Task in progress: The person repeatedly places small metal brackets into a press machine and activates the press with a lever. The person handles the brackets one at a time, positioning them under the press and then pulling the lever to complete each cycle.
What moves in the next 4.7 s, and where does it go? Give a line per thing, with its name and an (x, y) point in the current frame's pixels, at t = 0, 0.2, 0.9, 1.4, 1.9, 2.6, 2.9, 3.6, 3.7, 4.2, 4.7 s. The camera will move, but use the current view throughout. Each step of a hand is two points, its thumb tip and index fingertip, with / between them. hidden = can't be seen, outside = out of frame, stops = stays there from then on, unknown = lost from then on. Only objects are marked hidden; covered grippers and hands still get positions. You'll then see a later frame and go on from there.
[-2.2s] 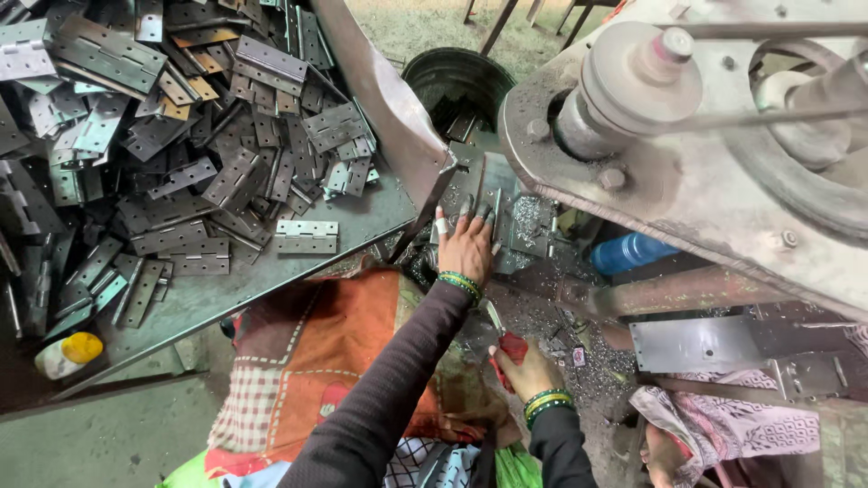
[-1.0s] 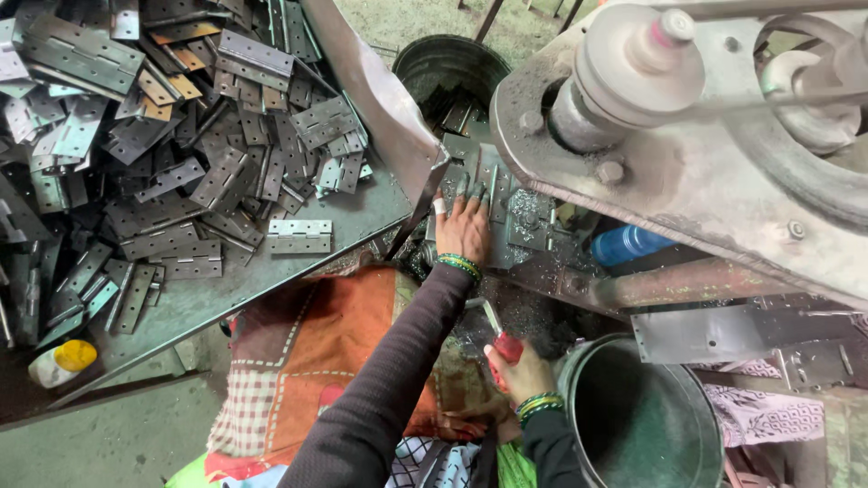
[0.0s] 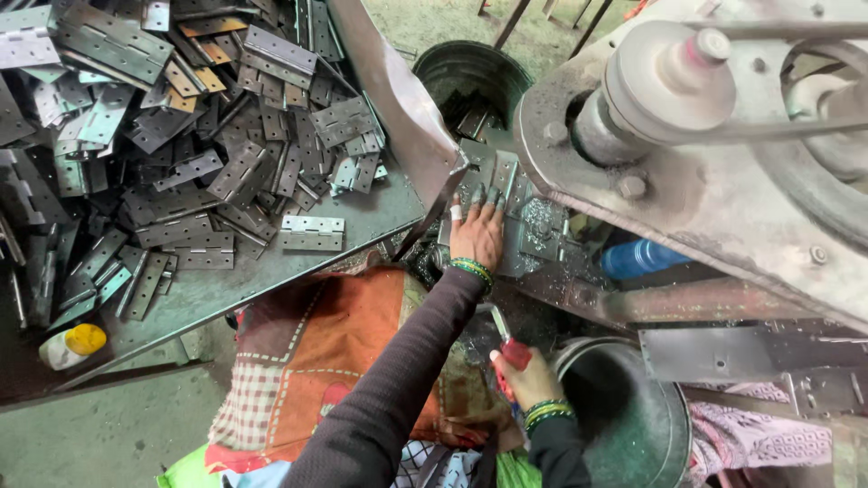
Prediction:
steel hinge with holes: (313, 233) (313, 233) (313, 233) (318, 234) (318, 229) (501, 238) (499, 245) (502, 248) (503, 247) (501, 234) (500, 232)
left hand: (496, 224)/(496, 207) (497, 225)/(498, 207) (497, 247)/(496, 218) (314, 251)/(316, 220) (312, 243)/(312, 232) (488, 257)/(475, 235) (519, 261)/(485, 220) (505, 282)/(490, 236) (505, 286)/(493, 235) (511, 265)/(497, 212) (510, 262)/(494, 218)
right hand: (497, 354)/(520, 355) (490, 357)/(509, 359) (491, 358)/(514, 361) (492, 357)/(513, 365) (490, 359)/(511, 359) (490, 361)/(513, 362) (491, 360)/(505, 371) (498, 355)/(524, 359) (498, 355)/(526, 356) (509, 350)/(538, 348) (504, 353)/(517, 356)

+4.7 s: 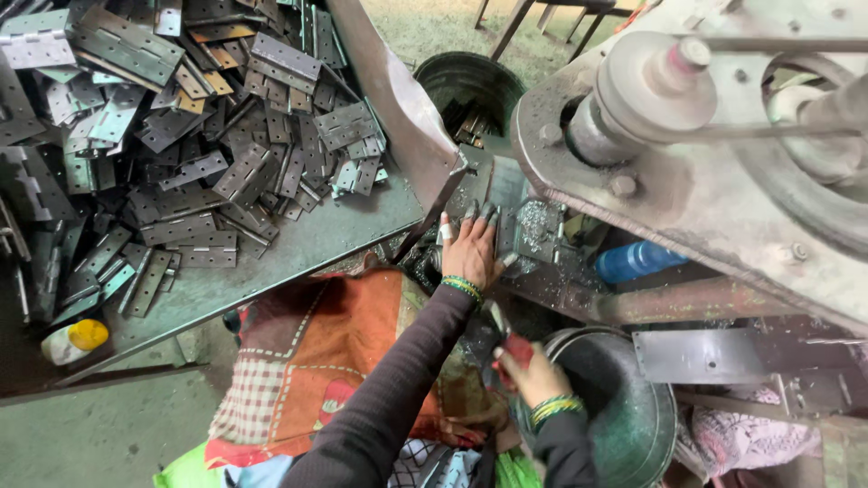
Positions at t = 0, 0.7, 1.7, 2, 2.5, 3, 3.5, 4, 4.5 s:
metal lever with red handle: (513, 342) (511, 344) (519, 336) (520, 335) (519, 343) (514, 359) (513, 347) stops
steel hinge with holes: (496, 232) (498, 233) (503, 271) (497, 268) (516, 292) (683, 254) (736, 322) (556, 267) (496, 253)
left hand: (507, 261)/(491, 219) (498, 260)/(492, 229) (499, 299)/(490, 263) (468, 286)/(447, 282) (487, 304)/(475, 295) (625, 268)/(621, 250) (655, 314)/(648, 293) (523, 289)/(522, 288) (470, 301)/(460, 276)
right hand: (500, 350)/(513, 354) (495, 360)/(513, 363) (506, 347)/(533, 348) (505, 347)/(528, 350) (506, 351)/(528, 342) (513, 355)/(527, 340) (513, 379)/(519, 370) (500, 360)/(525, 352) (497, 357)/(524, 354)

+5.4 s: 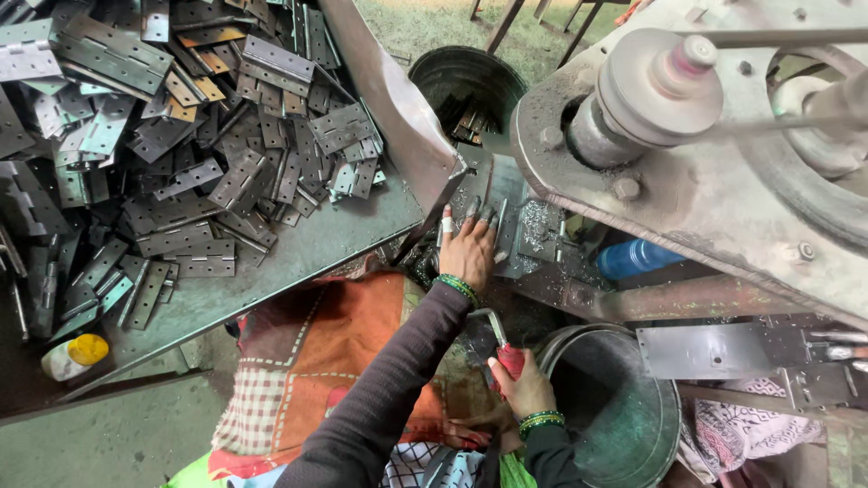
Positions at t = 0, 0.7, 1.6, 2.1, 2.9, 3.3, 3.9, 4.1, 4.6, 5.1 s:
metal lever with red handle: (506, 351) (502, 351) (510, 349) (512, 345) (513, 351) (520, 342) (517, 342) (517, 341) (521, 336) (500, 352)
steel hinge with holes: (499, 228) (499, 218) (503, 203) (498, 181) (506, 195) (508, 209) (513, 263) (511, 229) (499, 238) (496, 230)
left hand: (486, 245)/(488, 228) (487, 244)/(491, 219) (495, 229)/(497, 211) (494, 220)/(499, 192) (506, 278)/(494, 235) (523, 264)/(497, 216) (504, 268)/(514, 252) (515, 254)/(512, 234) (499, 267)/(491, 231) (493, 257)/(489, 225)
right hand: (490, 359)/(514, 352) (488, 360)/(505, 358) (494, 359)/(515, 358) (498, 355)/(516, 360) (496, 357)/(520, 359) (504, 352)/(530, 353) (503, 355)/(533, 353) (502, 355)/(531, 356) (506, 349)/(533, 347) (486, 360)/(501, 351)

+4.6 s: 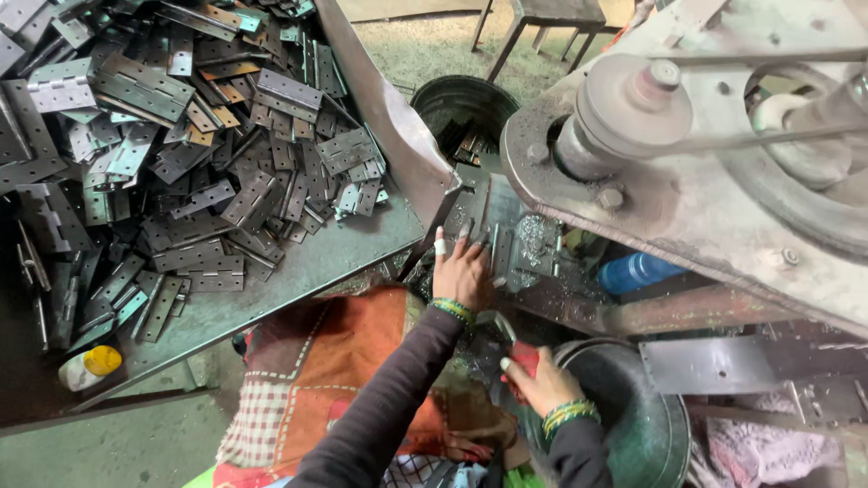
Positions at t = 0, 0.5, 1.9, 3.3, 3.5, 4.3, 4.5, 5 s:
metal lever with red handle: (519, 348) (500, 366) (511, 359) (503, 366) (504, 366) (512, 362) (501, 368) (510, 364)
steel hinge with holes: (495, 251) (492, 243) (497, 221) (497, 207) (497, 206) (500, 208) (501, 205) (502, 163)
left hand: (496, 279)/(488, 244) (491, 270)/(486, 239) (488, 261)/(489, 238) (491, 251)/(492, 227) (489, 254)/(491, 231) (491, 255)/(491, 232) (492, 257)/(493, 233) (508, 248)/(498, 214)
right hand: (504, 361)/(533, 360) (486, 373)/(502, 366) (495, 373)/(518, 384) (489, 373)/(510, 370) (490, 374)/(510, 373) (494, 375)/(502, 387) (487, 376)/(506, 371) (495, 373)/(514, 380)

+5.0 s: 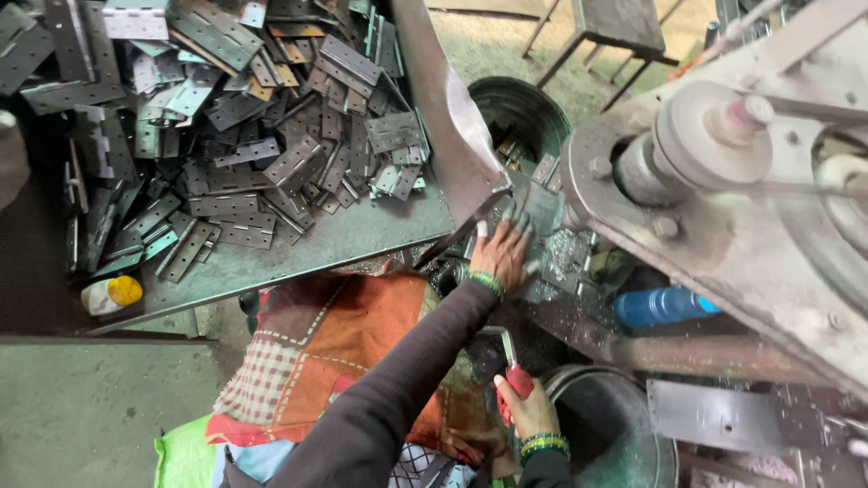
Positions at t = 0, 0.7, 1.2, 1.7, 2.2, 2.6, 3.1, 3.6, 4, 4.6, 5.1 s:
metal lever with red handle: (515, 373) (514, 368) (512, 368) (511, 372) (510, 373) (511, 372) (510, 373) (517, 371) (528, 363) stops
steel hinge with holes: (393, 131) (378, 109) (361, 136) (364, 215) (519, 252) (518, 277) (525, 246) (528, 255) (529, 261) (528, 262) (521, 288)
left hand: (536, 258)/(532, 222) (401, 136)/(388, 98) (383, 163)/(373, 142) (370, 226)/(351, 213) (515, 288)/(523, 256) (497, 293)/(509, 258) (515, 278)/(514, 245) (508, 283)/(515, 256) (508, 288)/(514, 260) (519, 298)/(514, 260) (489, 310)/(474, 291)
right hand: (500, 379)/(516, 389) (495, 373)/(512, 376) (494, 375)/(512, 386) (495, 378)/(518, 387) (494, 380)/(515, 387) (494, 380)/(508, 392) (494, 378)/(515, 379) (500, 378)/(523, 377) (512, 375)/(537, 382) (513, 375)/(538, 381) (515, 370)/(539, 373)

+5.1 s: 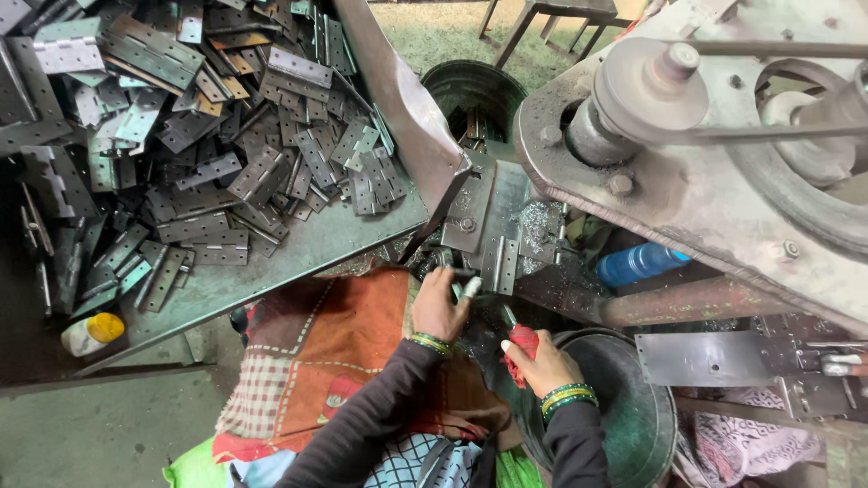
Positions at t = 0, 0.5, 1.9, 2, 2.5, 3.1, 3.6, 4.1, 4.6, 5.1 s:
metal lever with red handle: (519, 332) (514, 342) (509, 345) (510, 344) (503, 349) (500, 351) (510, 348) stops
steel hinge with holes: (500, 264) (497, 267) (497, 255) (498, 252) (498, 231) (500, 230) (504, 220) (504, 208) (502, 202) (499, 188)
left hand: (473, 290)/(456, 274) (475, 285)/(468, 270) (477, 293)/(460, 288) (492, 288)/(481, 264) (487, 252)/(492, 229) (493, 256)/(494, 227) (494, 240)/(498, 227) (494, 235)/(499, 211) (491, 233)/(496, 209) (495, 223)/(497, 204)
right hand: (507, 344)/(531, 344) (500, 354)/(524, 350) (493, 357)/(518, 358) (494, 354)/(519, 355) (488, 355)/(512, 352) (488, 356)/(505, 351) (494, 353)/(512, 363) (497, 351)/(512, 362) (501, 353)/(524, 361) (498, 354)/(512, 360)

